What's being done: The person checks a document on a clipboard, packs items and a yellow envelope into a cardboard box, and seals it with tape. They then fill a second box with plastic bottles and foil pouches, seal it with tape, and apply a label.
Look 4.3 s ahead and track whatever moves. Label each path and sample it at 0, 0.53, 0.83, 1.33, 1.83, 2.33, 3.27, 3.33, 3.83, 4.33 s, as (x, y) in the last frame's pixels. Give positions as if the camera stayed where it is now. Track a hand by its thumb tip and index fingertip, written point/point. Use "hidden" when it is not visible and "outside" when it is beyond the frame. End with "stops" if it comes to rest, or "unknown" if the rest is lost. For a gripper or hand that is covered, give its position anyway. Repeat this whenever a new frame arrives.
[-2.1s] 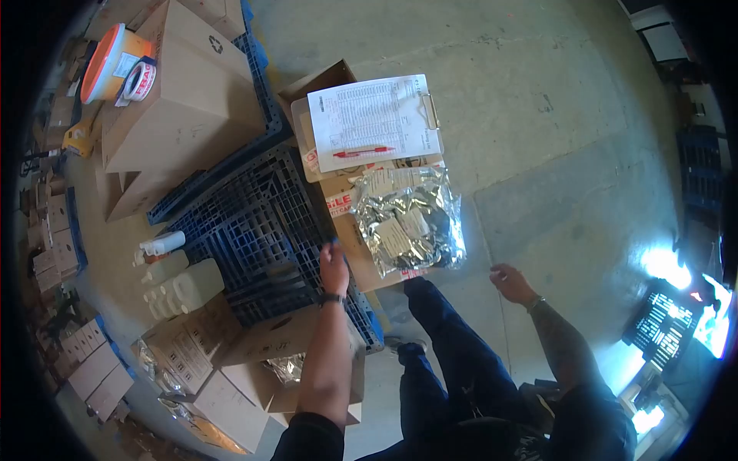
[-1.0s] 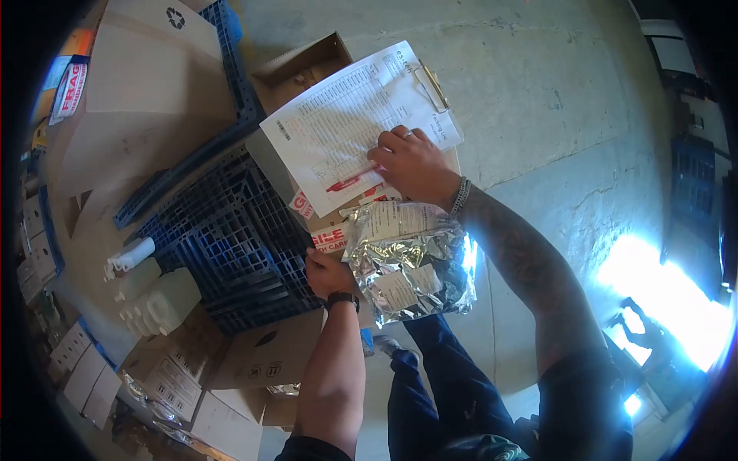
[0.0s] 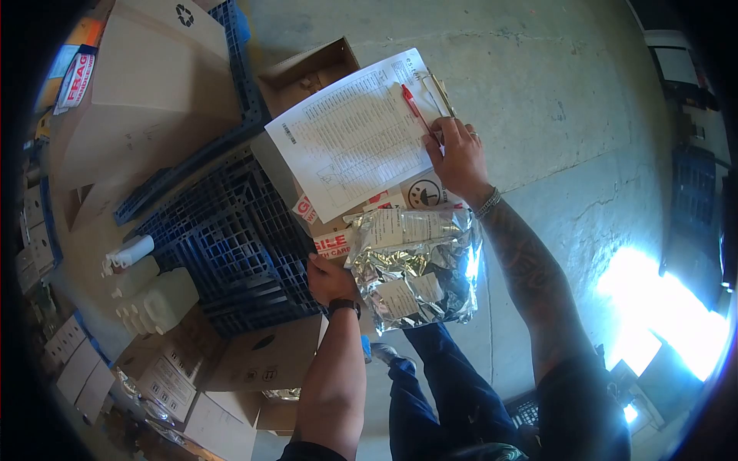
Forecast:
clipboard with printed sheet: (357, 131) (357, 130) (356, 130) (357, 131) (362, 125) (340, 165) stops
red pen: (415, 108) (414, 108) (414, 108) (415, 107) (410, 104) (396, 134) stops
cardboard box with round handling symbols: (270, 371) (270, 371) (270, 371) (270, 371) (270, 371) (270, 371) (280, 370) (280, 367) (329, 346) (313, 362)
left hand: (312, 253)/(324, 256) (312, 253)/(326, 258) (312, 252)/(324, 256) (313, 253)/(325, 257) (311, 253)/(318, 258) (324, 298)/(319, 290) (331, 419)/(340, 415) (331, 419)/(340, 414) (329, 410)/(320, 404) (329, 412)/(326, 411)
right hand: (430, 140)/(437, 132) (429, 139)/(436, 130) (429, 139)/(437, 131) (429, 139)/(437, 131) (424, 136)/(431, 125) (320, 338)/(303, 325) (304, 384)/(309, 374) (307, 381)/(312, 370) (308, 371)/(311, 357) (315, 379)/(314, 370)

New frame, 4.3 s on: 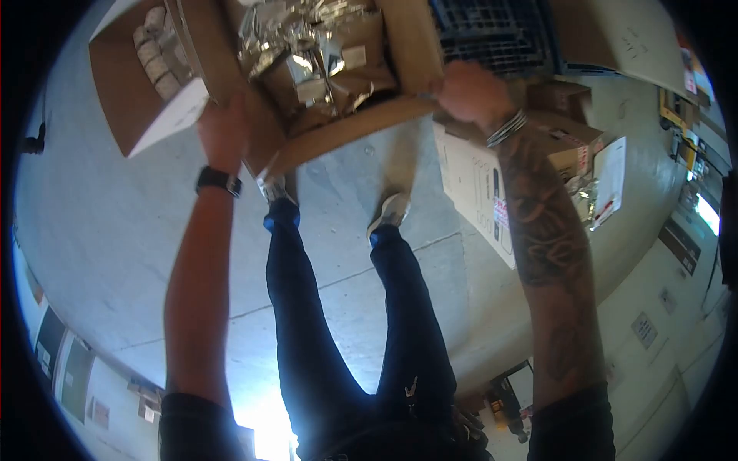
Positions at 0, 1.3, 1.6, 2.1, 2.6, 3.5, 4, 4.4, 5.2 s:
cardboard box with round handling symbols: (317, 63) (298, 8) (294, 9) (303, 14) (301, 15) (300, 11) (296, 16) (298, 13) (305, 15)
left hand: (235, 104)/(232, 95) (242, 93)/(224, 99) (241, 96)/(222, 103) (238, 94)/(226, 101) stops
right hand: (441, 89)/(448, 89) (420, 26)/(429, 27) (416, 27)/(430, 32) (417, 23)/(432, 31) (420, 21)/(438, 27) (420, 25)/(439, 30) (421, 27)/(441, 34) (423, 24)/(442, 30) (425, 22)/(443, 28)

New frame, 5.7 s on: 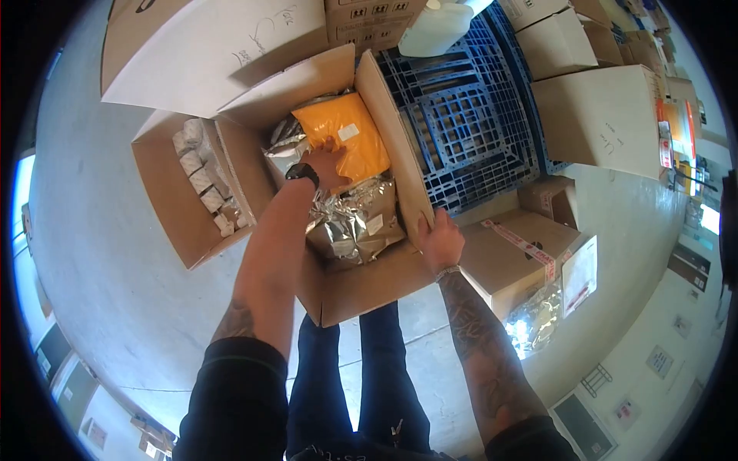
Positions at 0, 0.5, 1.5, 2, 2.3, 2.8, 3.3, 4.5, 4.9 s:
cardboard box with round handling symbols: (332, 184) (336, 188) (328, 186) (328, 182) (320, 178) (326, 178) (324, 174) (369, 195) (373, 198)
yellow envelope pouch: (345, 138) (331, 164) (331, 164) (331, 164) (331, 164) hidden hidden hidden hidden
left hand: (346, 175)/(340, 138) (282, 111)/(261, 85) (333, 174)/(302, 153) (330, 174)/(303, 153) (327, 175)/(303, 158) (331, 178)/(295, 160) (320, 166)/(295, 123) (330, 135)/(316, 121) (348, 126)/(328, 119)
right hand: (422, 217)/(435, 218) (375, 303)/(382, 277) (338, 218)/(344, 192) (441, 165)/(453, 140) (352, 196)/(352, 170) (345, 195)/(339, 176) (305, 104)/(303, 87) (343, 171)/(351, 149) (344, 202)/(351, 178)

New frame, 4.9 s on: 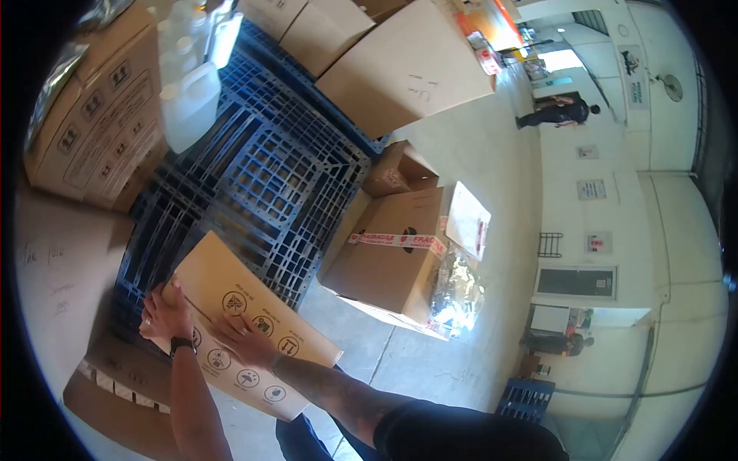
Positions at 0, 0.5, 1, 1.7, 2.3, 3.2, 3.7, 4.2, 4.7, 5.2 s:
cardboard box with round handling symbols: (242, 328) (228, 329) (218, 324) (243, 323) (246, 328) (239, 334) (227, 336) (225, 335) (217, 333) (210, 335)
blue tape dispenser with fragile tape: (484, 55) (484, 55) (484, 55) (484, 55) (487, 59) (266, 324) (258, 350) (218, 255) (188, 178) (162, 246)
left hand: (174, 284)/(157, 287) (178, 288)/(163, 291) (177, 284)/(161, 288) (171, 293)/(155, 294) (166, 295)/(148, 299) (173, 287)/(157, 291) stops
right hand: (225, 350)/(213, 329) (413, 178)/(419, 162) (164, 208)/(165, 204) (308, 127)/(309, 113) (485, 70)/(493, 58) (288, 338)/(273, 332) (290, 364)/(273, 349) (238, 259)/(240, 200) (158, 188)/(159, 179) (148, 262)/(149, 253)

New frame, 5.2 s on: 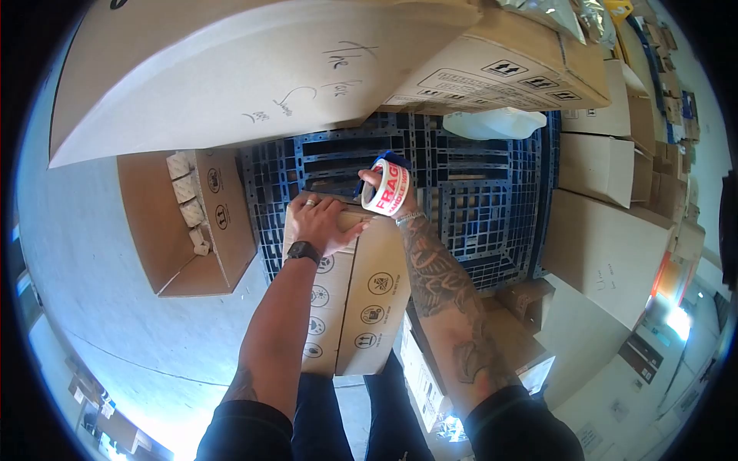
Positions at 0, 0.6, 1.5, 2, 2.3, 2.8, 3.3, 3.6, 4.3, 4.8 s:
cardboard box with round handling symbols: (348, 288) (346, 288) (331, 284) (336, 280) (345, 277) (348, 290) (341, 280) (323, 268) (322, 294) (339, 295)
blue tape dispenser with fragile tape: (385, 186) (378, 213) (340, 407) (333, 381) (359, 399) (362, 176) (345, 252) (333, 379) (337, 400) (462, 414)
left hand: (364, 226)/(340, 209) (357, 233)/(341, 207) (370, 328)/(375, 308) (368, 328)/(373, 306) (333, 235)/(326, 210) (323, 211)/(314, 207) (322, 208)/(312, 202) (320, 199)/(309, 183) (334, 364)/(351, 356) (333, 387)/(354, 364)
right hand: (360, 180)/(367, 174) (359, 193)/(370, 189) (331, 390)/(337, 391) (334, 366)/(332, 362) (341, 388)/(346, 382) (340, 167)/(347, 162) (349, 218)/(350, 216) (334, 360)/(333, 361) (342, 390)/(343, 389) (467, 401)/(471, 395)

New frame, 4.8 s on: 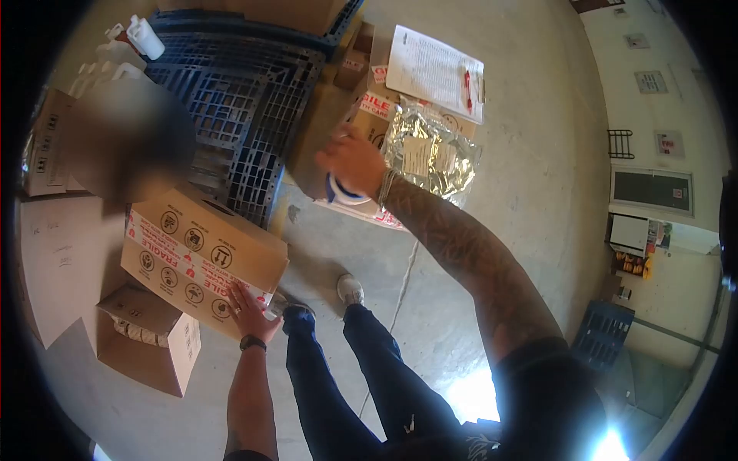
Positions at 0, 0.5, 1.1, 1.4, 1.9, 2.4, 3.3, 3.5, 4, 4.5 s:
left hand: (277, 318)/(238, 282) (260, 352)/(244, 337) unknown
right hand: (334, 169)/(325, 160) (344, 156)/(338, 149) (365, 289)/(363, 259) (440, 328)/(435, 302) (593, 400)/(593, 391) (532, 436)/(534, 422) outside outside unknown

